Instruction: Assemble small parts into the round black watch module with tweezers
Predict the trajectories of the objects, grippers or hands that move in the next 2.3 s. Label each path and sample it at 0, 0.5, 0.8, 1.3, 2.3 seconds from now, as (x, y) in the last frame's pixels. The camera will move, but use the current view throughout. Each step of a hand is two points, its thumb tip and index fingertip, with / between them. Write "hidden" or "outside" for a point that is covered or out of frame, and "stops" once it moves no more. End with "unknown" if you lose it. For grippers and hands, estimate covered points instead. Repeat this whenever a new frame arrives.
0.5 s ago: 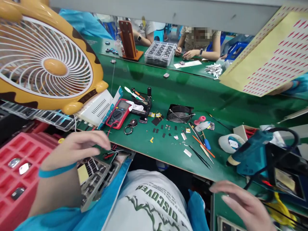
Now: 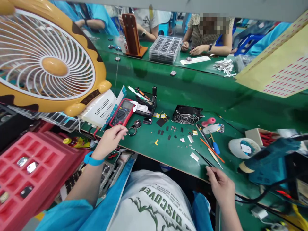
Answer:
left hand: (125, 131)/(125, 134) (148, 143)/(148, 144) (152, 145)/(145, 152) (133, 138)/(133, 137) (138, 130)/(138, 124)
right hand: (209, 169)/(206, 171) (209, 167)/(207, 171) (214, 167)/(211, 169) (211, 169)/(210, 164) (210, 168)/(209, 165)

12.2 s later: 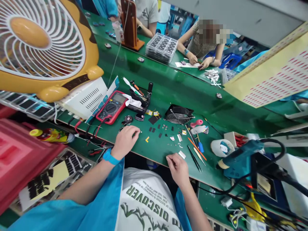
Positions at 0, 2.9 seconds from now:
left hand: (140, 132)/(140, 133) (62, 175)/(63, 167)
right hand: (168, 158)/(167, 160) (162, 155)/(163, 158)

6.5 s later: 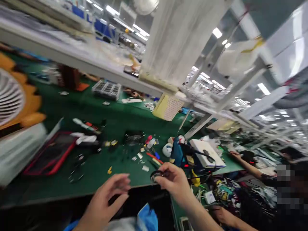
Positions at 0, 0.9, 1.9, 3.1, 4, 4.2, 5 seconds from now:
round black watch module: (157, 175) (136, 199) (123, 190) (125, 179) stops
black tweezers: (157, 169) (157, 169) (157, 169) (156, 168) (147, 176) (146, 176) (144, 177)
left hand: (130, 201)/(128, 180) (133, 208)/(130, 205) (122, 193)/(124, 189) (104, 167)/(103, 169) (117, 190)/(119, 188) (119, 189)/(120, 188) (120, 186)/(122, 184)
right hand: (158, 175)/(161, 172) (138, 208)/(137, 200) (127, 194)/(126, 188) (158, 167)/(160, 171) (138, 178)/(137, 178) (135, 180)/(134, 179) (134, 181)/(133, 178)

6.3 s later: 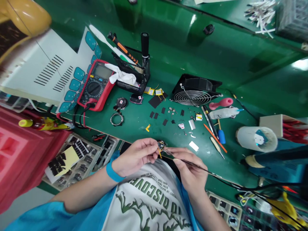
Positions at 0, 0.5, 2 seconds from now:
black tweezers: (192, 164) (191, 157) (189, 158)
left hand: (158, 148)/(157, 149) (157, 151)/(157, 151) (160, 154)/(158, 156)

